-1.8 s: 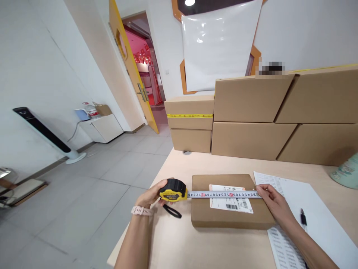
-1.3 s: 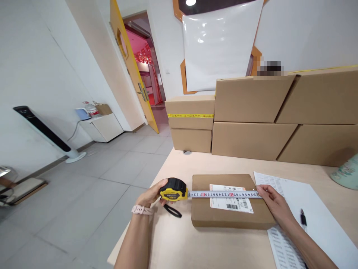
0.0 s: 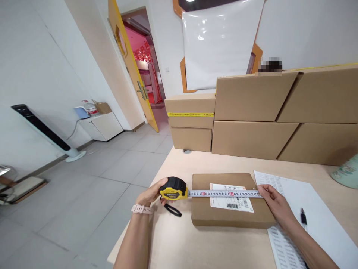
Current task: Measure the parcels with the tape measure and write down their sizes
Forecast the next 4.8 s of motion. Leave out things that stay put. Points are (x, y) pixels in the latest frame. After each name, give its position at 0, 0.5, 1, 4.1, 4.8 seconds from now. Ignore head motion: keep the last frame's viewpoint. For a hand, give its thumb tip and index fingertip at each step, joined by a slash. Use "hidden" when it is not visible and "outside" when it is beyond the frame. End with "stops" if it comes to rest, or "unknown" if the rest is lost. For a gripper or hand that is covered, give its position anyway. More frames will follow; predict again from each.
yellow and black tape measure: (174, 190) (174, 189) (174, 190) (235, 247) (231, 235)
left hand: (167, 178)/(177, 190) (167, 178)/(178, 188) (167, 177)/(176, 191) outside/(242, 230) (224, 258)/(233, 219)
right hand: (258, 187)/(257, 191) (258, 186)/(257, 190) (258, 187)/(257, 191) (224, 202)/(216, 181) (232, 151)/(226, 150)

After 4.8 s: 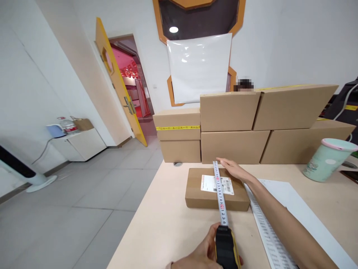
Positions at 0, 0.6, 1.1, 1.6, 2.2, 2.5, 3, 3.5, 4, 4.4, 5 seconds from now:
yellow and black tape measure: (227, 247) (218, 233) (235, 230) (231, 230) stops
left hand: outside/(227, 229) (211, 244)/(218, 209) (233, 238)/(229, 202) (230, 244)/(225, 204) (231, 247)/(224, 204) (231, 249)/(223, 205) (228, 241)/(224, 204) (229, 240)/(226, 204) (229, 241)/(226, 203) (227, 242)/(227, 205) (228, 240)/(227, 204)
right hand: (220, 160)/(215, 159) (218, 164)/(216, 171) (218, 164)/(217, 173) stops

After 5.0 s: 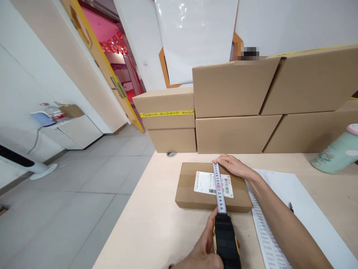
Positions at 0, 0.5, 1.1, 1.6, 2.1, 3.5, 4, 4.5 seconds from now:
yellow and black tape measure: (225, 239) (226, 246) (150, 214) (156, 209) (168, 197) (204, 215) (209, 214) (215, 221)
small cardboard parcel with white label: (213, 187) (213, 187) (213, 187) (214, 190) (213, 167) (217, 173) stops
left hand: (223, 267)/(223, 207) outside/(223, 211) (134, 236)/(157, 193) (142, 209)/(163, 188) (152, 199)/(174, 177) (189, 213)/(216, 205) (193, 213)/(227, 211) (201, 225)/(224, 212)
right hand: (217, 159)/(216, 168) (219, 156)/(213, 156) (268, 178)/(253, 172) (259, 210)/(249, 181) (236, 168)/(241, 148) (220, 144)/(213, 151) (216, 143)/(221, 157) (219, 143)/(217, 157)

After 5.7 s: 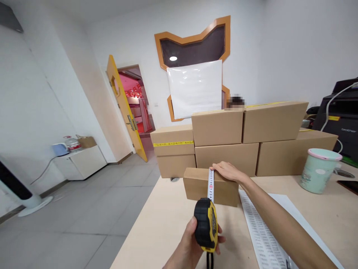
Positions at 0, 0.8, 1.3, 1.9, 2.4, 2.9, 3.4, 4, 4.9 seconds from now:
yellow and black tape measure: (206, 224) (209, 232) (208, 231) (220, 245) (194, 239) (194, 235) (196, 230) (190, 231) (190, 231)
black and clear pen: outside outside outside outside (288, 249) (314, 235) (322, 242) (328, 243) (320, 240)
left hand: (193, 215)/(214, 213) (197, 226)/(213, 215) (195, 224)/(214, 217) (218, 268)/(210, 205) (197, 258)/(193, 210) (197, 245)/(193, 213) (210, 235)/(202, 211) outside/(292, 259) outside/(293, 259)
right hand: (213, 164)/(211, 173) (215, 165)/(212, 173) (214, 164)/(211, 172) (220, 193)/(215, 196) (285, 239)/(286, 233) (301, 228)/(302, 224) (300, 221)/(287, 217) (282, 226)/(298, 242) (283, 229)/(300, 245)

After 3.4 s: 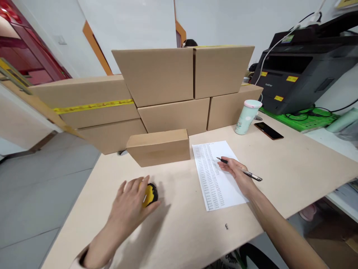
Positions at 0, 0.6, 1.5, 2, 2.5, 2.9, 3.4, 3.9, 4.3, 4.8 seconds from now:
left hand: (160, 196)/(152, 178) (229, 206)/(222, 183) stops
right hand: (229, 159)/(222, 159) (218, 166)/(226, 172) (218, 167)/(227, 173) (219, 169)/(227, 174) stops

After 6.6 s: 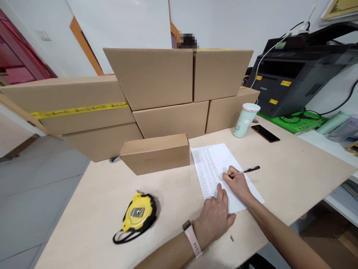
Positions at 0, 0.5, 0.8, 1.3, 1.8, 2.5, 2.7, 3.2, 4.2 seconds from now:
yellow and black tape measure: (140, 212) (140, 212) (140, 212) (143, 214) (120, 221) (53, 245) (72, 257) (105, 265) (64, 218)
small cardboard parcel with white label: (156, 154) (156, 154) (156, 154) (156, 154) (156, 154) (164, 191) (164, 197) (156, 202) (156, 202)
black and clear pen: (243, 172) (243, 180) (219, 187) stops
left hand: (234, 216)/(225, 191) (235, 216)/(225, 191) (234, 220)/(228, 193) (144, 225)/(131, 202) (113, 233)/(123, 210) outside/(49, 240) outside/(81, 254) outside/(106, 267) (39, 217)/(73, 215)
right hand: (225, 174)/(232, 178) (228, 169)/(227, 169) (236, 171)/(227, 163) (235, 168)/(232, 162) (193, 165)/(189, 156) (165, 208)/(153, 198) (163, 231)/(154, 225) (178, 183)/(177, 197) (188, 166)/(190, 171)

